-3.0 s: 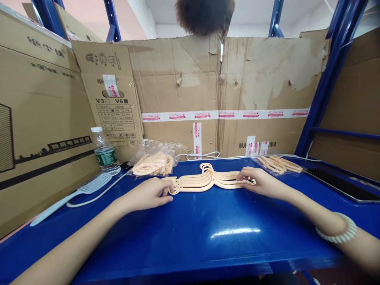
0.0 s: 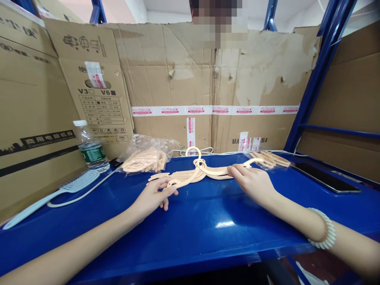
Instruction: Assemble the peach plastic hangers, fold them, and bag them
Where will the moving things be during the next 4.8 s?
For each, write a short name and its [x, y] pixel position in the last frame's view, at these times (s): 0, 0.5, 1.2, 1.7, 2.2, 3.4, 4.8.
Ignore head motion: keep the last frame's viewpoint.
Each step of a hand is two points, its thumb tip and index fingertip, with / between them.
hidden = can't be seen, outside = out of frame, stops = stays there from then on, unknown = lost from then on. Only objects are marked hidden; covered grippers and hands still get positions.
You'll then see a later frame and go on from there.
peach folding plastic hanger: [199, 168] [198, 166] [198, 166] [203, 181] [200, 185] [199, 193] [193, 207]
left hand: [180, 186]/[177, 186] [180, 185]/[177, 187] [180, 185]/[178, 186] [181, 187]/[178, 184] [184, 172]/[184, 173] [195, 184]/[193, 178] [186, 211]/[191, 191]
right hand: [238, 172]/[232, 173] [232, 173]/[228, 172] [229, 172]/[226, 166] [230, 171]/[225, 167] [218, 164]/[225, 163] [204, 203]/[197, 194] [205, 216]/[195, 197]

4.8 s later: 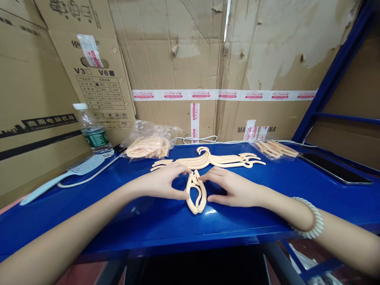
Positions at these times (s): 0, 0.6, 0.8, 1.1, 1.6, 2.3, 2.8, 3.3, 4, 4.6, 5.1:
left hand: [190, 195]/[195, 177] [187, 200]/[194, 179] [186, 198]/[194, 180] [186, 196]/[194, 179] [187, 195]/[193, 179] [176, 196]/[168, 195] [180, 193]/[171, 193] [177, 191]/[170, 192] [165, 160]/[161, 163] [167, 159]/[164, 160] [168, 170]/[167, 169]
right hand: [209, 201]/[198, 183] [207, 196]/[199, 186] [206, 195]/[199, 187] [205, 194]/[200, 186] [206, 193]/[201, 187] [206, 198]/[202, 188] [208, 191]/[204, 188] [212, 183]/[207, 180] [238, 160]/[234, 160] [245, 162]/[240, 161] [237, 166]/[235, 167]

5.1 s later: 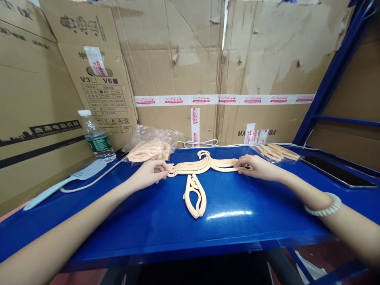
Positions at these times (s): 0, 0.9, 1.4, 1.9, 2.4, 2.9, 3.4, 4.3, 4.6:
peach folding plastic hanger: [208, 166] [208, 166] [210, 158] [213, 149] [209, 152] [202, 158] [202, 156] [200, 155] [208, 170]
left hand: [169, 174]/[168, 173] [171, 178]/[170, 177] [173, 176]/[172, 176] [174, 176]/[173, 174] [177, 175]/[174, 158] [179, 175]/[183, 165] [179, 174]/[182, 165] [179, 173]/[180, 163] [182, 172]/[181, 168]
right hand: [238, 170]/[235, 171] [236, 170]/[236, 171] [236, 167]/[239, 166] [238, 162]/[240, 159] [234, 165]/[235, 163] [233, 166]/[228, 166] [240, 159]/[235, 159] [231, 166]/[228, 157] [235, 157]/[231, 154]

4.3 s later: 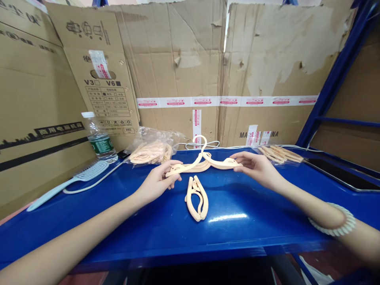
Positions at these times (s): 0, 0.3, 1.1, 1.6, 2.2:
peach folding plastic hanger: [202, 157] [210, 172] [205, 189] [205, 189] [207, 193]
left hand: [181, 174]/[182, 165] [184, 174]/[183, 170] [196, 182]/[194, 179] [197, 182]/[195, 175] [197, 185]/[195, 175]
right hand: [234, 168]/[230, 159] [238, 159]/[233, 156] [225, 193]/[208, 185] [223, 209]/[203, 184] [224, 205]/[205, 191]

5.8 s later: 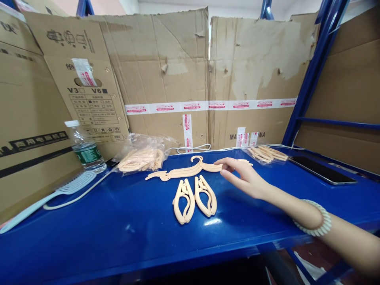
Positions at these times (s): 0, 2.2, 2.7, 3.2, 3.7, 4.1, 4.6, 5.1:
peach folding plastic hanger: [201, 168] [201, 168] [201, 168] [201, 168] [204, 163] [210, 148] [195, 164] [189, 160]

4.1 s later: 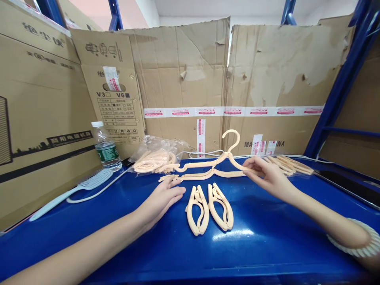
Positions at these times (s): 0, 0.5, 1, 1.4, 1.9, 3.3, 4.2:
peach folding plastic hanger: [228, 155] [212, 171] [205, 166] [207, 165] [212, 200] [220, 199] [236, 200]
left hand: [183, 187]/[181, 174] [190, 188]/[194, 183] [188, 181]/[190, 177] [188, 179]/[186, 173] [197, 190]/[194, 188] [204, 202]/[201, 189] [208, 259]/[224, 220]
right hand: [245, 172]/[244, 170] [239, 181]/[234, 180] [244, 175]/[239, 172] [241, 178]/[235, 167] [235, 183]/[240, 174] [233, 219]/[215, 198] [240, 226]/[230, 199]

